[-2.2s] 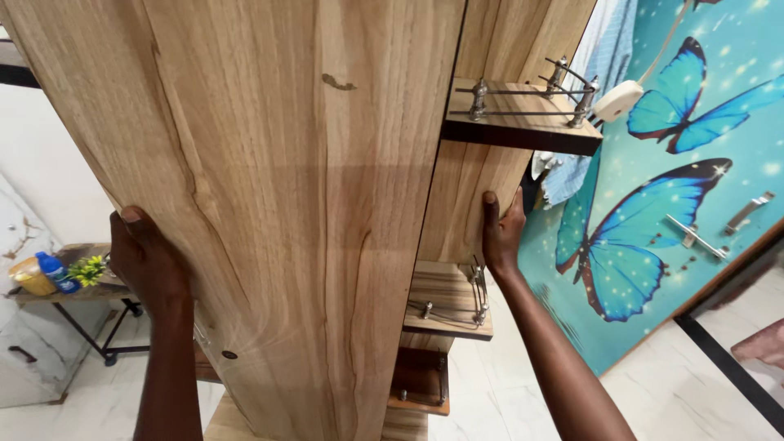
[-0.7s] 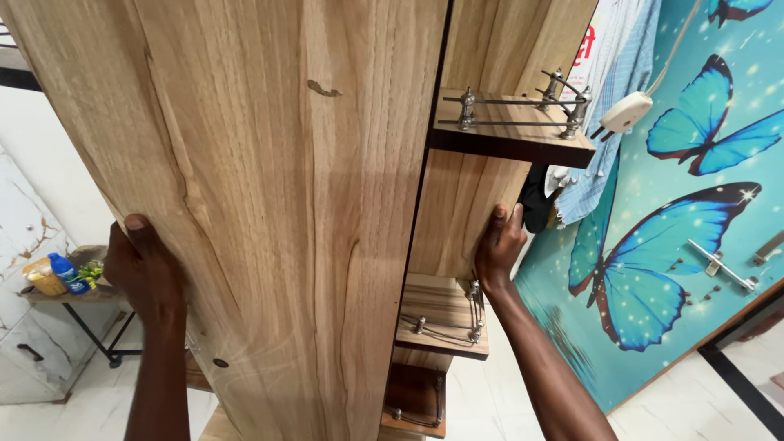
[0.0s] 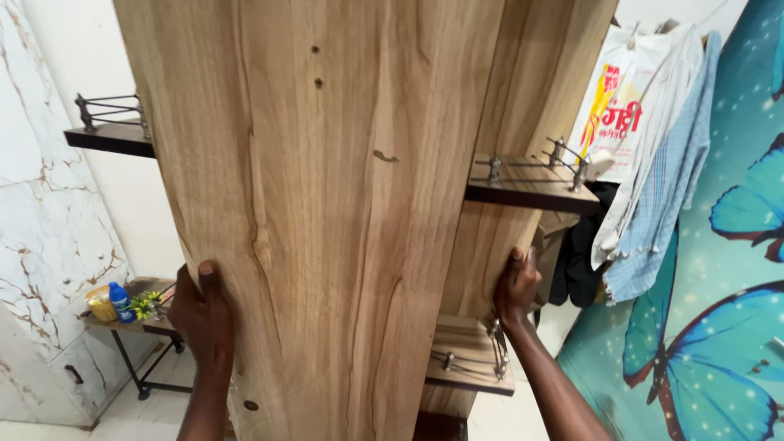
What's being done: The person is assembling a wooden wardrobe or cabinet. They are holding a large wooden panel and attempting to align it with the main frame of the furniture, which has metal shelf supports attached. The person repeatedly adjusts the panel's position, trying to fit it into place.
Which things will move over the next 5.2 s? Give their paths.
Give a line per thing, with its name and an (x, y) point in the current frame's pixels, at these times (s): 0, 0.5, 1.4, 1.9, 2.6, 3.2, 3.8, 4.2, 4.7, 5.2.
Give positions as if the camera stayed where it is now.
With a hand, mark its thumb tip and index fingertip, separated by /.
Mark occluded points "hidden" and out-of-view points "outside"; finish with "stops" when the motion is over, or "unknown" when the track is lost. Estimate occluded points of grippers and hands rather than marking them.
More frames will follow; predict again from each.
tall wooden cabinet with side shelves: (355, 251) (355, 253) (351, 254) (347, 266) (348, 269) (346, 273) (346, 274) (348, 274) (346, 275) (357, 274)
left hand: (206, 262)/(208, 280) (206, 262)/(208, 278) (192, 266)/(202, 282) (191, 289)/(199, 312) (201, 299)/(200, 299) (213, 289)/(199, 289) (204, 293)/(192, 297) (198, 288)/(187, 296) (194, 288)/(190, 299) (196, 290)/(194, 307)
right hand: (517, 251)/(514, 254) (517, 249)/(515, 253) (515, 254)/(511, 255) (509, 249)/(503, 253) (505, 246)/(499, 252) (504, 244)/(497, 251) (501, 248)/(495, 258) (504, 251)/(499, 266) (511, 254)/(504, 260) (512, 256)/(504, 264)

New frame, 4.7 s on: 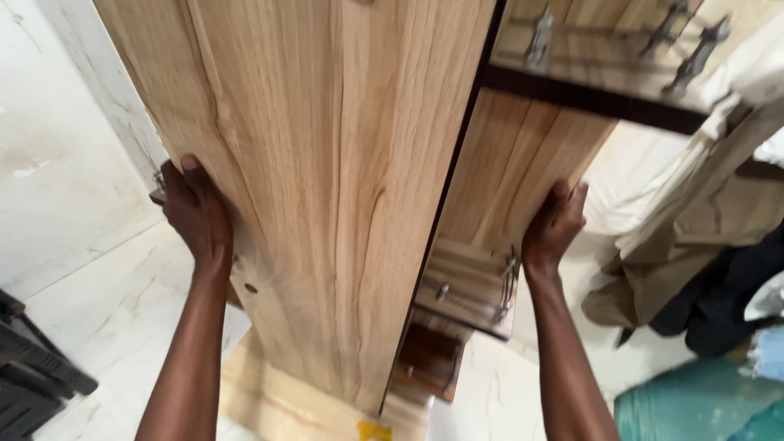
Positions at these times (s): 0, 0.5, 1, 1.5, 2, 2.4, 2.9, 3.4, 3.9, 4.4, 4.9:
tall wooden cabinet with side shelves: (349, 172) (362, 173) (366, 169) (372, 173) (376, 172) (372, 176) (366, 169) (353, 166) (364, 167) (360, 168) (354, 174)
left hand: (188, 157)/(193, 168) (187, 159)/(197, 176) (201, 144)/(210, 153) (218, 134)/(229, 138) (215, 133)/(233, 145) (205, 136)/(237, 175) (202, 135)/(217, 181) (205, 145)/(225, 162) (203, 153)/(221, 163) (216, 160)/(218, 155) (203, 165)/(200, 150)
right hand: (565, 181)/(557, 188) (566, 185)/(555, 193) (579, 203)/(573, 205) (579, 219)/(578, 222) (581, 220)/(580, 223) (582, 223)/(581, 224) (585, 216)/(586, 224) (579, 185)/(577, 195) (598, 172)/(601, 172) (593, 176)/(589, 175) (587, 186)/(590, 174)

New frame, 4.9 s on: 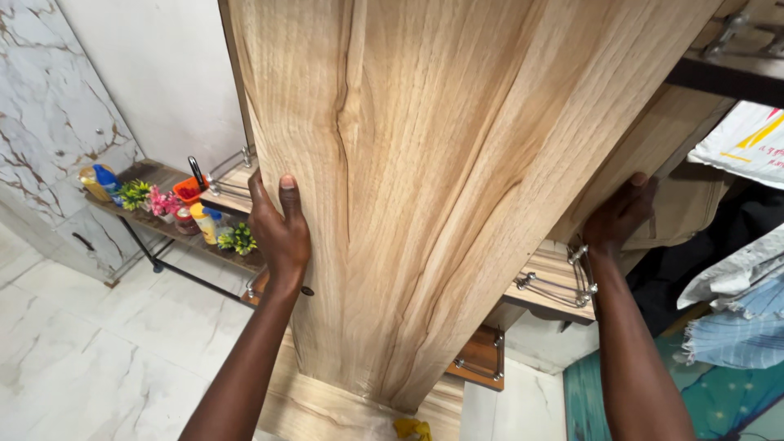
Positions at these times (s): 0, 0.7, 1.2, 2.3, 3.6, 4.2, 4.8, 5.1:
tall wooden cabinet with side shelves: (429, 178) (428, 174) (435, 182) (445, 186) (416, 186) (415, 180) stops
left hand: (288, 174)/(268, 159) (291, 164)/(277, 164) (291, 156)/(285, 158) (287, 169)/(281, 165) (270, 165)/(222, 137) (277, 145)/(240, 112) (271, 144)/(236, 105) (267, 137)/(233, 101)
right hand: (639, 181)/(628, 171) (643, 190)/(629, 187) (653, 211)/(640, 217) (682, 196)/(675, 185) (632, 187)/(626, 186) (640, 193)/(627, 199) (650, 208)/(634, 204) (649, 197)/(643, 192)

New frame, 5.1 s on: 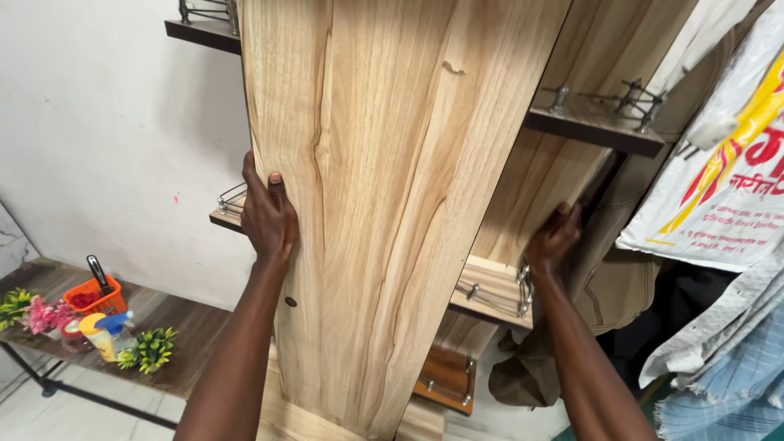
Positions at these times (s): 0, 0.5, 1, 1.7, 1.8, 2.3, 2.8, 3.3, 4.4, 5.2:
tall wooden cabinet with side shelves: (390, 202) (395, 197) (393, 201) (392, 218) (390, 218) (396, 219) (395, 221) (397, 219) (417, 223) (398, 218)
left hand: (276, 171)/(248, 150) (279, 174)/(248, 154) (278, 176)/(253, 157) (275, 183)/(252, 162) (275, 184)/(253, 162) (280, 189)/(264, 169) (277, 303)/(278, 293) (289, 299)/(287, 294) (270, 307)/(284, 300) (263, 179)/(265, 163)
right hand: (562, 207)/(560, 205) (558, 193)/(554, 196) (557, 187)/(565, 188) (532, 243)/(548, 233) (538, 244)/(543, 234) (551, 249)/(544, 238) (544, 246)/(539, 239) (544, 252)/(539, 244) (548, 264)/(541, 270) (542, 267)/(532, 277)

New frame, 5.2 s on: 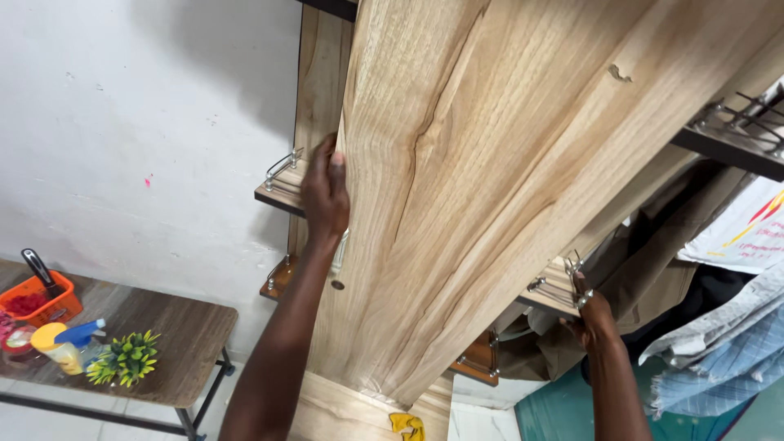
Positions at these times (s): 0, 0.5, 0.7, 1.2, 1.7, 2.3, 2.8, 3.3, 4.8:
left hand: (336, 161)/(332, 141) (339, 147)/(348, 128) (333, 114)/(338, 106) (319, 85)/(302, 73) (310, 84)/(318, 104) (297, 86)/(304, 108) (296, 92)/(303, 106) (309, 99)/(284, 65) (318, 121)/(296, 83)
right hand: (579, 277)/(563, 285) (556, 263)/(586, 250) (537, 253)/(580, 249) (523, 246)/(571, 238) (507, 242)/(565, 237) (509, 239)/(569, 232) (511, 238)/(572, 228) (515, 242)/(573, 234) (518, 242)/(574, 233)

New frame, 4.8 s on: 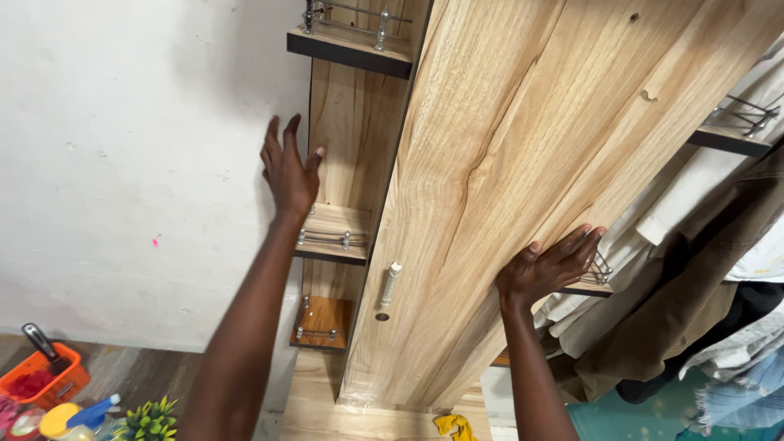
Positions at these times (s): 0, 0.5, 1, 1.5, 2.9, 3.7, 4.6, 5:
tall wooden cabinet with side shelves: (480, 220) (459, 229) (494, 217) (490, 212) (469, 203) (469, 202) (462, 199) (461, 195)
left hand: (323, 151)/(298, 118) (380, 197)/(365, 164) (390, 207)/(373, 177) (400, 214)/(375, 179) (386, 213)/(367, 182) (385, 215)/(366, 184) stops
right hand: (539, 243)/(588, 228) (526, 247)/(570, 230) (532, 243)/(578, 232) (529, 245)/(577, 231) (513, 257)/(570, 241) (515, 258)/(567, 239) stops

